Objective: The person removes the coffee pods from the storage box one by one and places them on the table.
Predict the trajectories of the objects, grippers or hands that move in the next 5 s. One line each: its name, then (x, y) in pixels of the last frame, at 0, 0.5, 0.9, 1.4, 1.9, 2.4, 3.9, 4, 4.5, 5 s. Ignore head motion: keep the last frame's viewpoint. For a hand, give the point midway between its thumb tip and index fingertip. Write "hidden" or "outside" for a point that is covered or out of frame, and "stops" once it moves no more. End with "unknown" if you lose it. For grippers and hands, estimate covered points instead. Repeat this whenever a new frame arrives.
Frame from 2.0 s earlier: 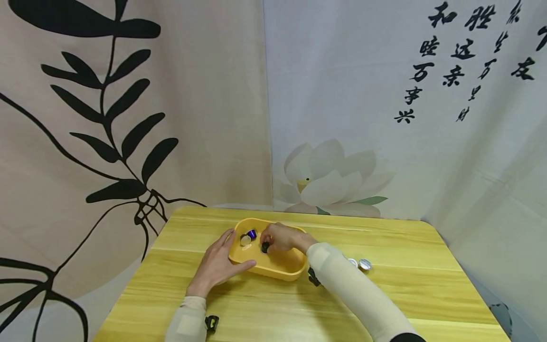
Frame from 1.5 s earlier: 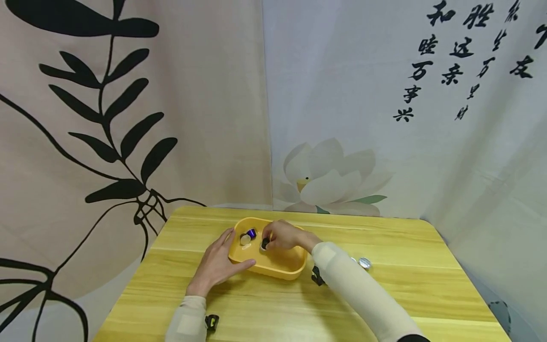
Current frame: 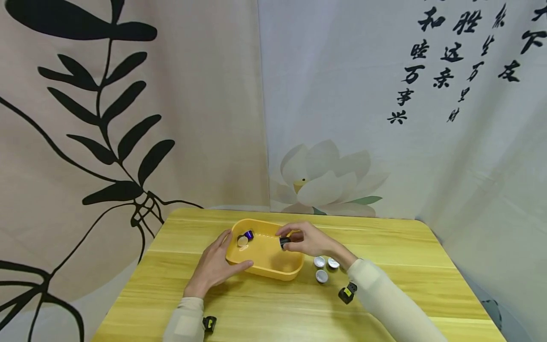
black coffee pod: (285, 243) (289, 245) (292, 244) (296, 244) (303, 249) (309, 254) (342, 277) stops
right hand: (275, 242) (279, 244) (281, 245) (286, 246) (295, 249) (302, 254) (332, 277) stops

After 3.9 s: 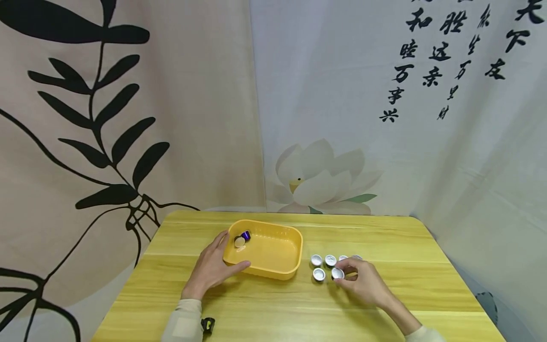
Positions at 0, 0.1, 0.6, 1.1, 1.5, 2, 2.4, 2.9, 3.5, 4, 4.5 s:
right hand: (329, 275) (329, 276) (327, 277) (326, 276) (326, 276) (327, 276) (333, 275) (336, 255) (313, 243) (289, 238) (272, 236)

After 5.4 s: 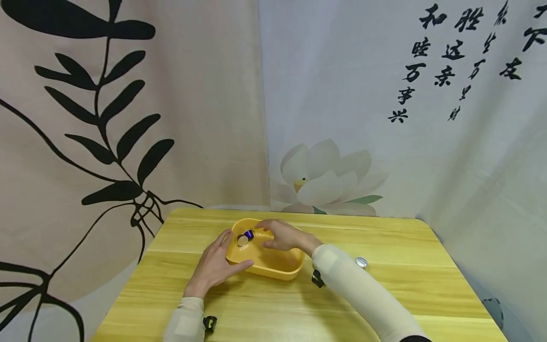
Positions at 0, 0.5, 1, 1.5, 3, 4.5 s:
purple coffee pod: (249, 235) (249, 235) (249, 235) (256, 240) (270, 234) (296, 237)
right hand: (253, 236) (247, 237) (242, 239) (247, 244) (262, 237) (287, 238)

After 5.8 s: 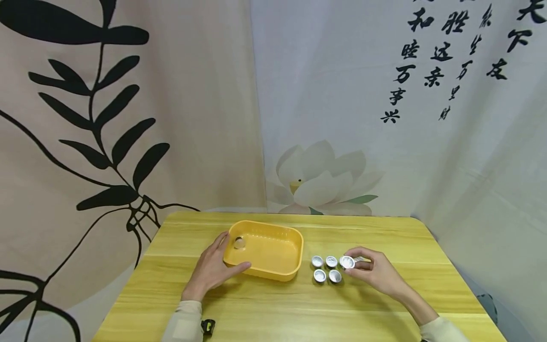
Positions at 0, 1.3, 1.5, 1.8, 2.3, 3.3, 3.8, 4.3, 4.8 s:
purple coffee pod: (347, 263) (351, 278) stops
right hand: (339, 264) (342, 281) (342, 280) (341, 279) (341, 279) (344, 277) (351, 264) (337, 250) (315, 242)

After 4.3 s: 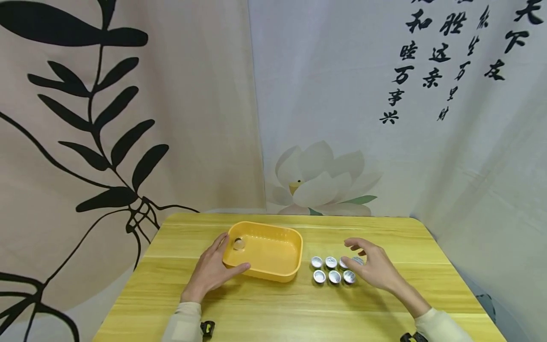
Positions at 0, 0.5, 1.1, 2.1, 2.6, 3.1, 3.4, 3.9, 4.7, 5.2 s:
right hand: (337, 250) (315, 243) (291, 239) (257, 235) (244, 238) (237, 239) (235, 241) (234, 246) (238, 248) (241, 247)

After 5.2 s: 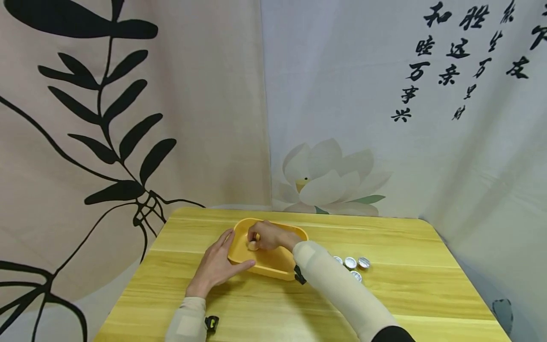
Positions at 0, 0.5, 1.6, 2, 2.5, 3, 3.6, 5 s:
gold coffee pod: (253, 245) (256, 237) (280, 239) (288, 236) (300, 239) (320, 246) (351, 255) (380, 279)
right hand: (246, 244) (250, 237) (272, 237) (281, 238) (293, 241) (312, 247) (343, 255) (370, 280)

